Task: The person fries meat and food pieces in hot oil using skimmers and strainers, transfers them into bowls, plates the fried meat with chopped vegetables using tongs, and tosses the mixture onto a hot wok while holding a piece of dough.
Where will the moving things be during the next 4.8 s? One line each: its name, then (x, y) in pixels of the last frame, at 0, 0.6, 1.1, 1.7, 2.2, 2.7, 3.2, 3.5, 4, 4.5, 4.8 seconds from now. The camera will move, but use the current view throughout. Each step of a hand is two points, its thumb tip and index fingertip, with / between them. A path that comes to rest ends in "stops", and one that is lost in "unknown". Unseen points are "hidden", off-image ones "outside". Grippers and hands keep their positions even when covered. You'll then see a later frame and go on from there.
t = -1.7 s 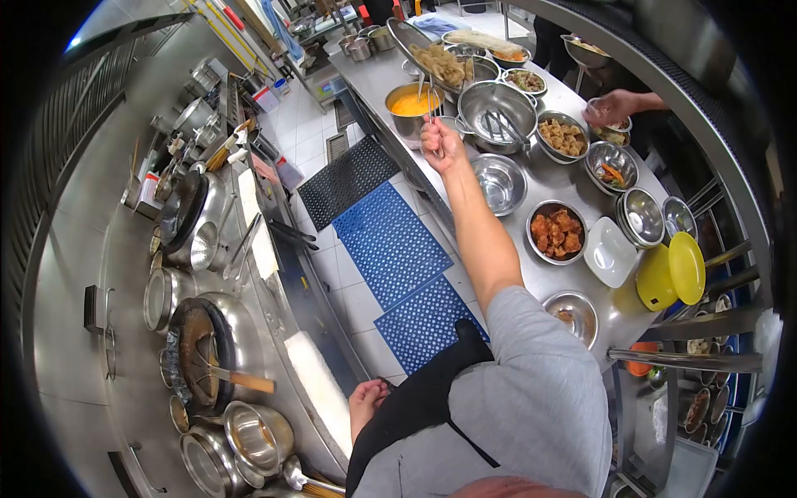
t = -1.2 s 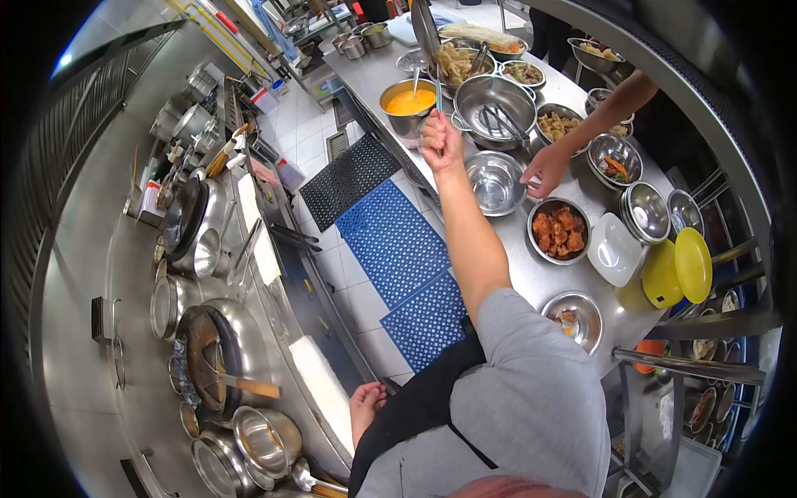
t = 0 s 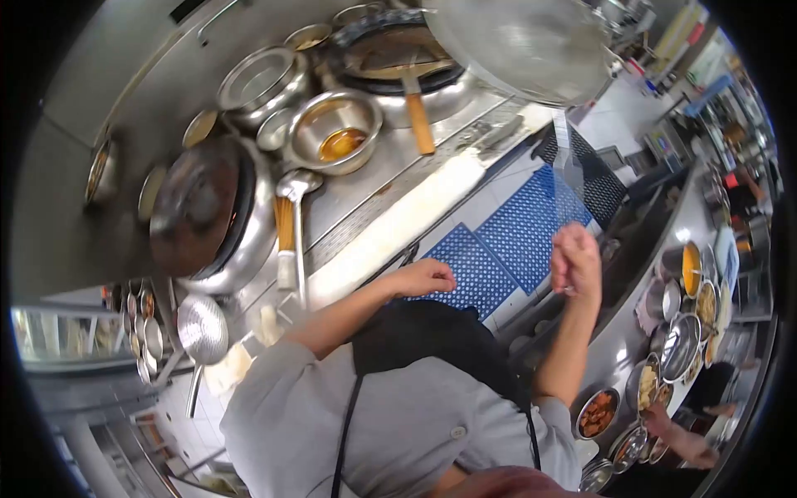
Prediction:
large mesh strainer with wire handle: (521, 47) (331, 125) stops
wooden-handled skimmer: (401, 62) (401, 62) (401, 62) (401, 62) (418, 32) (405, 38) (405, 31) (417, 7) (407, 56) stops
steel bowl for pale fried pieces: (644, 386) (644, 386) (638, 355) (382, 97) (311, 65) outside (297, 58) (250, 162) (343, 152) (613, 280) (636, 355)
pale battered food pieces: (646, 387) (646, 387) (639, 355) (411, 138) (319, 81) (398, 35) (400, 42) (405, 56) stops
left hand: (449, 287)/(451, 288) (392, 267)/(402, 260) (448, 246)/(457, 246) (389, 166)/(394, 167) (300, 95)/(301, 95) (367, 26)/(361, 22) (284, 98)/(287, 102) (247, 206)/(246, 200) (300, 192)/(306, 185) (515, 251)/(516, 257) (503, 248)/(504, 255)
right hand: (568, 235)/(560, 240) (427, 231)/(423, 230) (625, 364)/(624, 365) (465, 152)/(459, 153) (436, 88)/(448, 61) (433, 62)/(427, 66) (429, 74)/(430, 75) (415, 77)/(428, 59) (444, 97)/(421, 116) (619, 313)/(625, 312) (634, 376)/(628, 384)

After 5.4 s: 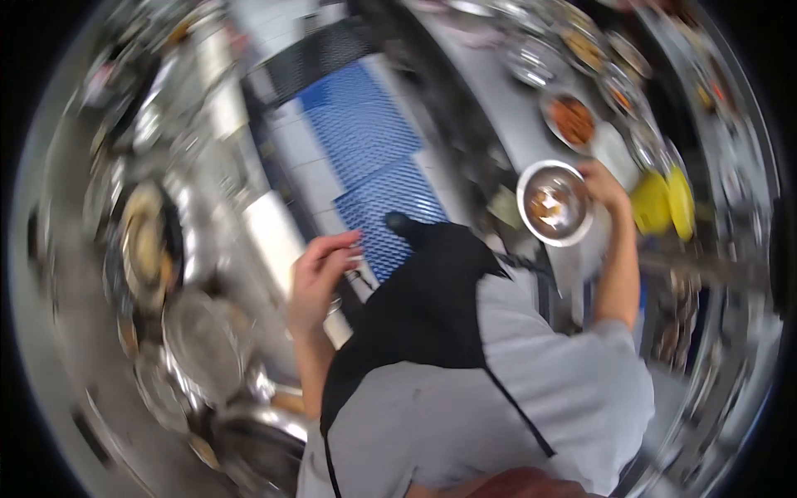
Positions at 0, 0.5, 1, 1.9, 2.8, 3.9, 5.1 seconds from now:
steel bowl for brown scraps: (555, 203) (152, 176) (84, 242) (577, 185) (592, 199) stops
steel bowl for red meat: (569, 120) (569, 120) (569, 120) (569, 120) (569, 120) (573, 120) (280, 484)
folded cream cloth: (367, 458) (367, 458) (367, 458) hidden (392, 454) (385, 439) outside
red fried meat pieces: (570, 120) (570, 120) (570, 120) (570, 120) (570, 120) (576, 123) (269, 463)
left hand: (343, 252)/(352, 238) (293, 346)/(294, 331) (330, 394)/(327, 382) (431, 323)/(435, 314) (394, 443)/(379, 456) (376, 457)/(366, 417) outside/(391, 492)
right hand: (577, 188)/(576, 186) (166, 147)/(172, 144) (91, 236)/(94, 226) (578, 213)/(569, 215) (446, 314)/(442, 312) (565, 129)/(553, 132) (279, 471)/(279, 469)

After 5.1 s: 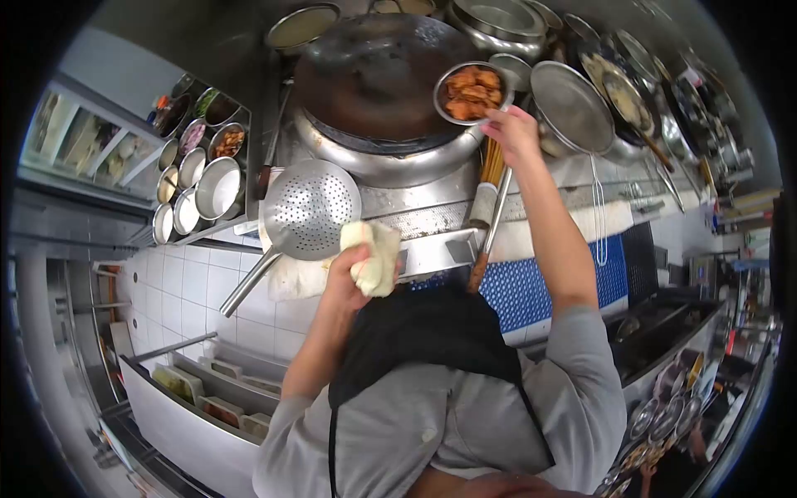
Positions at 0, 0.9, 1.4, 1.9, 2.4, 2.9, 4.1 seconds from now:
steel bowl for red meat: (473, 93) (400, 26) (463, 54) (629, 360) (577, 454) (609, 428) hidden
folded cream cloth: (371, 256) (309, 308) (337, 269) (454, 243) (466, 253) (427, 240) (368, 204)
long steel ladle: (499, 205) (499, 205) (499, 205) (499, 205) (499, 205) (499, 205) (501, 159)
red fried meat pieces: (473, 93) (375, 81) stops
left hand: (362, 244)/(391, 232) (302, 299)/(311, 286) (335, 260)/(349, 244) (465, 230)/(478, 232) (478, 243)/(490, 246) (434, 224)/(448, 229) (362, 186)/(376, 189)
right hand: (489, 108)/(496, 112) (417, 52)/(418, 48) (476, 79)/(474, 81) (615, 375)/(612, 377) (571, 453)/(562, 445) (598, 431)/(594, 428) (490, 269)/(496, 245)

